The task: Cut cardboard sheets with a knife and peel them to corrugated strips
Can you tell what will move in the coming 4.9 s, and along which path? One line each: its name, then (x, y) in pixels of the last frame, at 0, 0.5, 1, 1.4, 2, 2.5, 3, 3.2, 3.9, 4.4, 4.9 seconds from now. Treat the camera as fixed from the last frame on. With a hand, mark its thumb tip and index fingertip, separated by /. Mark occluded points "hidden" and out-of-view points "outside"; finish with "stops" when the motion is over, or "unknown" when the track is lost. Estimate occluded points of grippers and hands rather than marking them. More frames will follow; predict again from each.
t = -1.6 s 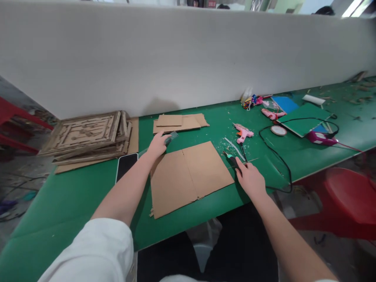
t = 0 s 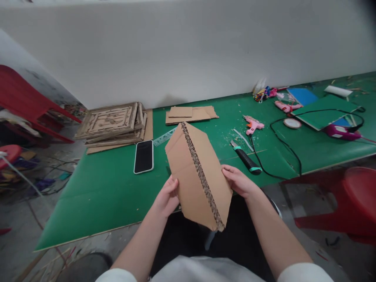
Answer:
brown cardboard sheet with writing: (199, 174) (206, 173) (204, 169) (200, 146) (205, 170) (205, 202) (213, 215) (214, 215) (215, 217) (202, 153) (199, 158)
left hand: (178, 180)/(180, 170) (173, 178)/(175, 178) (174, 172)/(169, 162) (166, 174)/(165, 165) (180, 160)/(180, 148) (204, 161)/(203, 160) (208, 168)/(204, 167) (207, 168)/(204, 167) (204, 167)/(202, 165) (191, 158)/(198, 148) (204, 189)/(206, 178)
right hand: (223, 169)/(216, 168) (246, 147)/(243, 136) (234, 151)/(233, 144) (262, 138)/(241, 149) (238, 158)/(237, 143) (226, 145)/(224, 140) (208, 154)/(216, 165) (208, 154)/(215, 165) (206, 148)/(215, 163) (211, 144)/(220, 143) (233, 163)/(239, 145)

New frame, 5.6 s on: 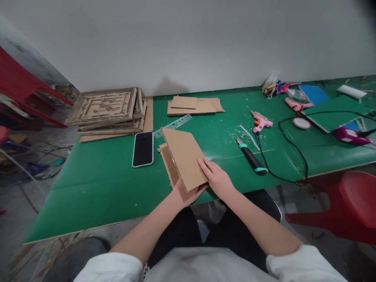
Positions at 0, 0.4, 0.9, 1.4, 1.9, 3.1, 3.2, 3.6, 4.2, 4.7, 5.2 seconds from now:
black and teal utility knife: (251, 157) (251, 157) (246, 152) (242, 147) (204, 150) (201, 150) (202, 150) (203, 151) (209, 162) (214, 172) (218, 179)
brown cardboard sheet with writing: (184, 159) (183, 162) (199, 158) stops
left hand: (204, 184)/(204, 168) (205, 186)/(203, 171) (206, 168)/(204, 155) (201, 157)/(197, 144) (200, 157)/(195, 146) (200, 157)/(194, 143) (200, 158)/(194, 144) (200, 158)/(194, 145) (199, 157)/(194, 146) (199, 157)/(194, 146) (198, 156)/(198, 145)
right hand: (209, 173)/(200, 161) (208, 172)/(201, 161) (245, 154)/(244, 146) (240, 141)/(237, 132) (196, 139)/(191, 133) (193, 138)/(189, 134) (193, 138)/(189, 135) (193, 140)/(189, 140) (200, 151)/(196, 149) (207, 162)/(202, 153) (211, 170)/(207, 159)

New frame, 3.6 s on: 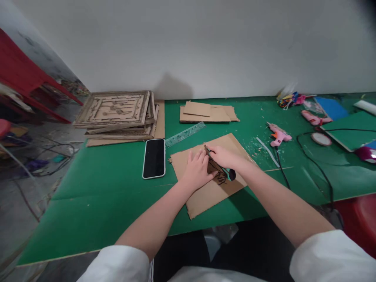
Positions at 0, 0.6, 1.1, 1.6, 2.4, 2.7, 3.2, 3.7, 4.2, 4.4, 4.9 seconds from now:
black and teal utility knife: (222, 166) (229, 179) (236, 192) (242, 202) (252, 216) (260, 229) (277, 177) (282, 174) stops
brown cardboard sheet with writing: (210, 173) (210, 173) (210, 173) (210, 173) (210, 173) (210, 173) (199, 189) (198, 180) (198, 170) (198, 168) (208, 178)
brown cardboard piece: hidden hidden hidden hidden hidden hidden (234, 164) (234, 164) (239, 157) (239, 143) (245, 129)
left hand: (217, 172)/(210, 157) (216, 172)/(210, 158) (216, 172)/(210, 158) (216, 170)/(215, 158) (215, 170)/(215, 158) (215, 169)/(215, 157) (215, 233)/(216, 198) unknown
right hand: (211, 152)/(205, 151) (218, 165)/(212, 161) (226, 179)/(220, 167) (232, 189)/(225, 174) (241, 205)/(232, 185) (248, 213)/(237, 194) (272, 176)/(272, 163) (252, 180)/(253, 162) (239, 188)/(238, 166) (253, 170)/(251, 160) (268, 141)/(269, 142)

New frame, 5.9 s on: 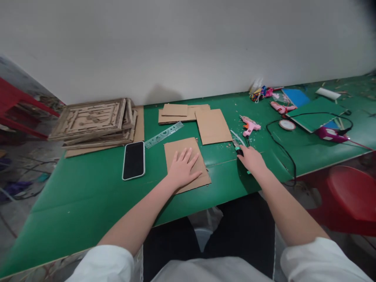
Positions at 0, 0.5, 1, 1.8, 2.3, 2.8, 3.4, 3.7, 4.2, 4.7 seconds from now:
black and teal utility knife: (244, 158) (212, 159) (205, 157) (206, 160) (208, 167) (211, 163) (206, 160) (209, 162) (219, 154) (228, 155)
brown cardboard sheet with writing: (187, 164) (186, 170) (186, 171) (186, 171) (186, 171) (186, 171) (186, 171) (186, 171) (187, 179) (190, 181)
left hand: (202, 172)/(200, 154) (202, 170)/(199, 154) (199, 161)/(194, 146) (199, 161)/(194, 146) (199, 160)/(193, 146) (199, 160)/(193, 147) (198, 158)/(194, 145) (198, 158)/(194, 146) (198, 160)/(189, 146) (200, 162)/(191, 144)
right hand: (238, 155)/(240, 148) (212, 152)/(207, 149) (202, 149)/(196, 142) (200, 152)/(195, 145) (202, 158)/(197, 150) (206, 154)/(200, 145) (200, 152)/(196, 144) (203, 155)/(198, 147) (220, 157)/(218, 147) (197, 148)/(197, 150)

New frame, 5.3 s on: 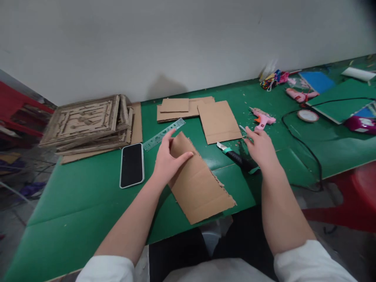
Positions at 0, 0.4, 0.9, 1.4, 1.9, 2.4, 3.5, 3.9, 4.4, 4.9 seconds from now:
black and teal utility knife: (237, 157) (237, 157) (237, 157) (237, 157) (237, 157) (237, 161) (212, 146) (207, 147) (251, 146) (255, 143)
brown cardboard sheet with writing: (197, 180) (189, 159) (192, 171) (193, 172) (186, 169) (183, 167) (189, 171) stops
left hand: (190, 152)/(175, 129) (164, 143)/(159, 138) (172, 146)/(169, 144) (173, 152)/(170, 150) (165, 155)/(162, 152) (172, 192)/(160, 183) unknown
right hand: (248, 137)/(246, 128) (224, 150)/(218, 140) (235, 137)/(231, 140) (236, 142)/(231, 138) (246, 132)/(242, 133) (236, 161)/(239, 147) (207, 153)/(211, 147) (206, 153)/(205, 145) (246, 151)/(248, 145) (246, 151)/(248, 143)

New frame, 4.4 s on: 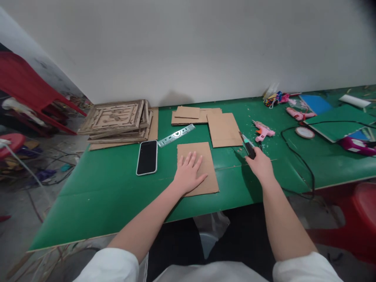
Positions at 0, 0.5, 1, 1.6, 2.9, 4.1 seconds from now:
black and teal utility knife: (250, 150) (253, 147) (216, 155) (221, 178) (243, 166) (253, 173)
brown cardboard sheet with writing: (197, 168) (197, 168) (197, 168) (197, 168) (183, 164) (196, 162)
left hand: (207, 174)/(202, 156) (207, 171)/(201, 155) (207, 160)/(201, 146) (206, 159)/(201, 147) (161, 155)/(161, 155) (170, 154)/(165, 144)
right hand: (247, 156)/(248, 151) (246, 155)/(249, 149) (214, 153)/(212, 143) (220, 175)/(219, 162) (244, 171)/(245, 160) (219, 155)/(218, 150)

